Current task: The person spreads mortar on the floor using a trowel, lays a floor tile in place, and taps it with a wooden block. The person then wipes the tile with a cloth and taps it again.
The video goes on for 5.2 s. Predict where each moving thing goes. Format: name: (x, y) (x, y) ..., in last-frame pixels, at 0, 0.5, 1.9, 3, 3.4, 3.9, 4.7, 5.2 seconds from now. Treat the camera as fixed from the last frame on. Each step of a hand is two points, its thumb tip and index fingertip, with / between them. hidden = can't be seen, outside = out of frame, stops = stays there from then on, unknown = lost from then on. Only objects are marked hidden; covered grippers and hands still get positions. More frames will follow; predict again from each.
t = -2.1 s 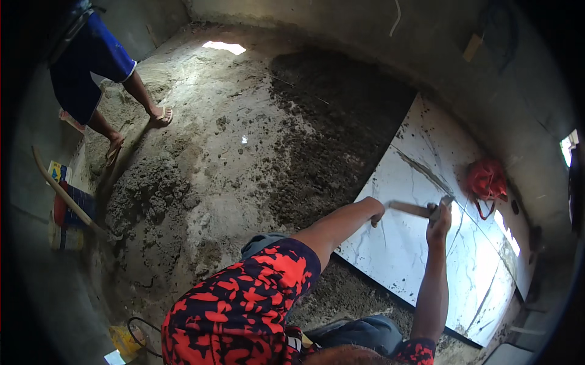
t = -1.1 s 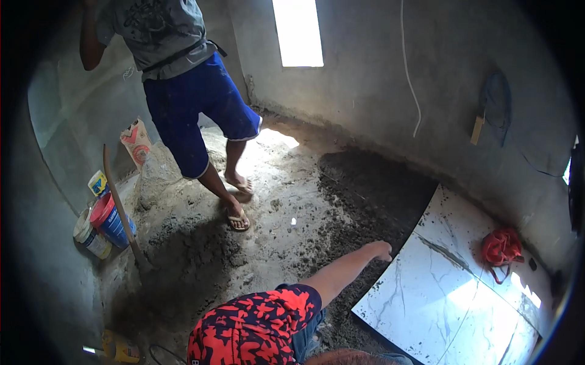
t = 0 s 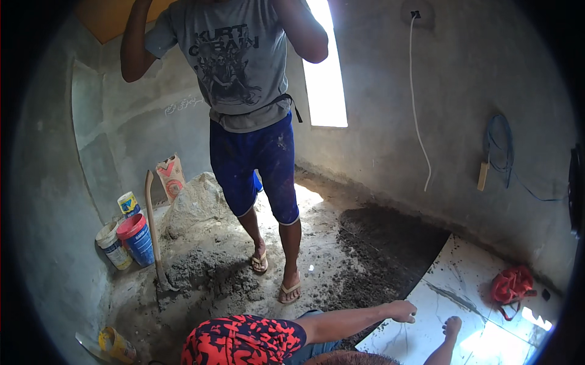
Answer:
left hand: (412, 320)/(411, 312) (416, 328)/(416, 319) (416, 294)/(414, 290) (421, 299)/(418, 296) (426, 300)/(422, 298) (435, 301)/(428, 302) (436, 305)/(432, 303) (436, 305)/(432, 302)
right hand: (450, 318)/(448, 317) (444, 312)/(442, 311) (418, 288)/(415, 293) (424, 301)/(423, 304) (427, 306)/(425, 311) (431, 314)/(431, 319) (435, 314)/(435, 317) (436, 313)/(436, 316)

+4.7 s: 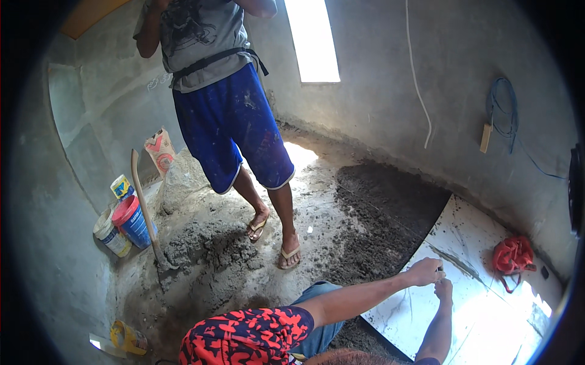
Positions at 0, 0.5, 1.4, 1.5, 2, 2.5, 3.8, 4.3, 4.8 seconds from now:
left hand: (442, 273)/(437, 271) (442, 274)/(438, 270) (445, 274)/(440, 270) (444, 274)/(439, 269) (431, 259)/(429, 257) (439, 246)/(428, 251) (422, 266)/(421, 257) (417, 280)/(419, 274) (448, 255)/(447, 248)
right hand: (438, 279)/(438, 282) (439, 278)/(439, 282) (440, 277)/(440, 284) (438, 278)/(438, 284) (431, 278)/(434, 284) (442, 281)/(444, 286) (428, 263)/(429, 260) (442, 267)/(445, 265) (449, 271)/(449, 271)

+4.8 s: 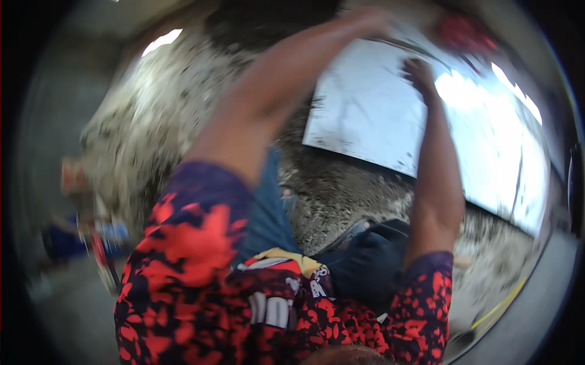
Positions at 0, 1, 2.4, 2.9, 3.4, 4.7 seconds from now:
red cloth bag: (464, 35) (464, 35) (476, 53) (483, 48) (541, 157) (463, 109)
left hand: (391, 42)/(386, 36) (354, 91)/(354, 70) (391, 92)/(387, 75) (397, 91)/(394, 75) (392, 90)/(389, 73) (391, 90)/(389, 73)
right hand: (403, 61)/(404, 62) (422, 76)/(424, 83) (454, 51)/(459, 48) unknown

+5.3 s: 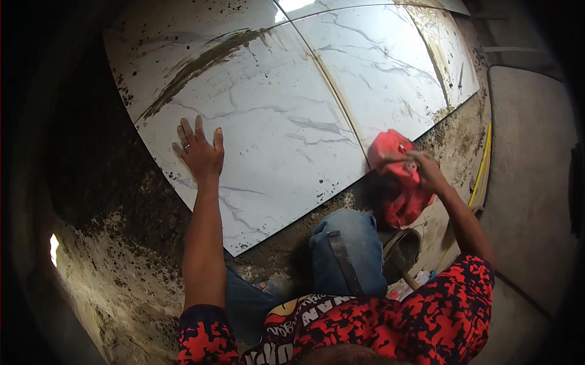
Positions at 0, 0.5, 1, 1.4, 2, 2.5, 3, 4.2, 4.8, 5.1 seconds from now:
red cloth bag: (400, 176) (346, 104) (364, 114) (374, 131) (261, 55) (185, 73) (198, 73) (188, 53) (128, 114) (278, 42)
right hand: (413, 164)/(407, 151) (324, 93)/(325, 77) (334, 107)/(336, 90) (343, 127)/(343, 109) (217, 66)/(206, 50) outside (229, 71)/(217, 57) (225, 54)/(214, 41) (159, 92)/(151, 86) (308, 52)/(305, 36)

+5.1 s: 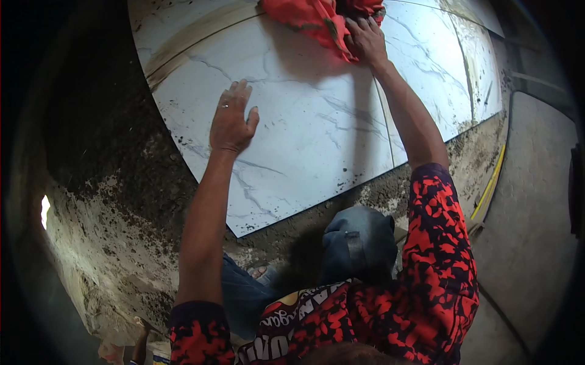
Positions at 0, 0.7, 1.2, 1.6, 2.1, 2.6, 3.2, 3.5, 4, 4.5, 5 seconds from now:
wooden-handled hammer: (430, 195) (430, 195) (430, 195) (430, 195) (430, 195) (430, 195) (430, 195) (430, 195) (430, 195) (438, 196) (358, 321)
red cloth bag: (320, 18) (413, 105) (365, 6) (419, 96) (389, 85) (447, 121) stops
left hand: (255, 107)/(250, 84) (252, 104)/(245, 82) (254, 105)/(250, 82) (251, 102)/(243, 80) (241, 102)/(235, 82) (200, 167)/(191, 147) (170, 151)/(154, 137) (214, 148)/(207, 125) (244, 172)/(238, 147) (241, 163)/(235, 141) (219, 184)/(202, 161)
right hand: (347, 36)/(347, 19) (417, 142)/(419, 124) (340, 9)/outside (415, 119)/(418, 108) (387, 108)/(387, 94) (387, 141)/(390, 122) (442, 227)/(442, 220) (439, 210)/(445, 202) (402, 198)/(413, 181) (424, 189)/(430, 180) (377, 313)/(375, 285)

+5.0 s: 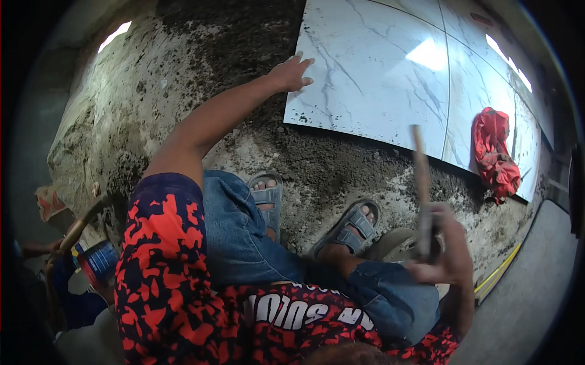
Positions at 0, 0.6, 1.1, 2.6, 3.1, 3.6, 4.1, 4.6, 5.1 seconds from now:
wooden-handled hammer: (423, 192) (284, 186) (286, 192) (253, 165) (280, 168) (299, 170) (229, 162) (235, 106) (214, 113)
left hand: (310, 79)/(311, 57) (257, 115)/(249, 93) (257, 119)/(252, 96) (250, 121)/(251, 98) (263, 125)/(266, 104) (269, 105)/(271, 85) (233, 99)/(232, 79) (219, 126)/(217, 112) (224, 116)/(228, 102)
right hand: (410, 260)/(423, 214) (308, 238)/(278, 220) (306, 237)/(274, 225) (256, 213)/(239, 191) (280, 219)/(257, 201) (296, 226)/(275, 206) (243, 217)/(232, 181) (188, 111)/(203, 88) (171, 133)/(182, 101)

